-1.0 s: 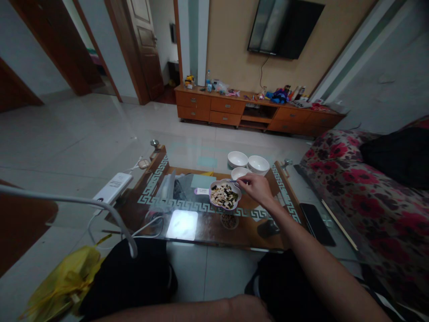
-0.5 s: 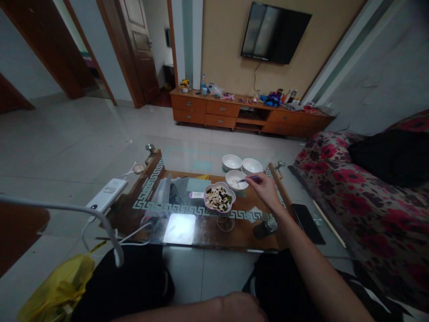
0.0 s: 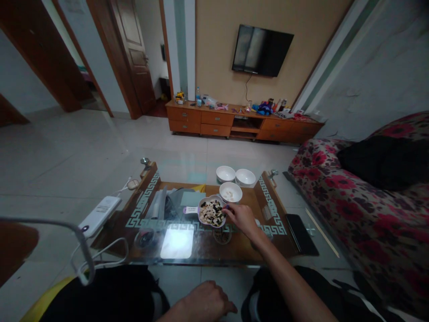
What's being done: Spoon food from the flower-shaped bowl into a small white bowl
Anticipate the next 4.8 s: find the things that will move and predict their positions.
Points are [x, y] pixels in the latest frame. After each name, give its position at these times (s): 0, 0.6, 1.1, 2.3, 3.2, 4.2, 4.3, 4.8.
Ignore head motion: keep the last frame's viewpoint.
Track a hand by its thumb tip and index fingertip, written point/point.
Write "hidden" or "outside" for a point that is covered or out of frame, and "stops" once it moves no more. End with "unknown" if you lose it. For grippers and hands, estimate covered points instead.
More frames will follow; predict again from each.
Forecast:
small purple spoon: [222, 208] [224, 211] [223, 210] [236, 194] [244, 199] [218, 209] [218, 209] [223, 204]
left hand: outside/[234, 313] outside/[213, 312] outside/[216, 319] outside/[211, 315] stops
right hand: [224, 210]/[224, 210] [227, 213]/[225, 211] [225, 212]/[223, 210] [237, 194]/[238, 193] [250, 200]/[248, 200] [220, 209]/[220, 210] [220, 209]/[220, 210] [225, 203]/[224, 204]

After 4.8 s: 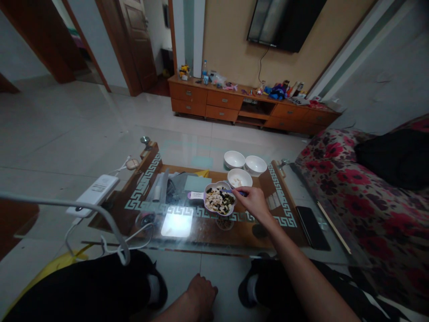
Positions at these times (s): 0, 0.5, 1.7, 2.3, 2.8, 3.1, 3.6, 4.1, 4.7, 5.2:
small purple spoon: [231, 191] [228, 195] [225, 196] [242, 180] [233, 187] [227, 192] [226, 193] [228, 191] [227, 193] [225, 193]
right hand: [234, 191]/[232, 192] [232, 195]/[230, 196] [227, 196]/[227, 198] [247, 182]/[244, 183] [238, 188]/[235, 189] [231, 194]/[229, 194] stops

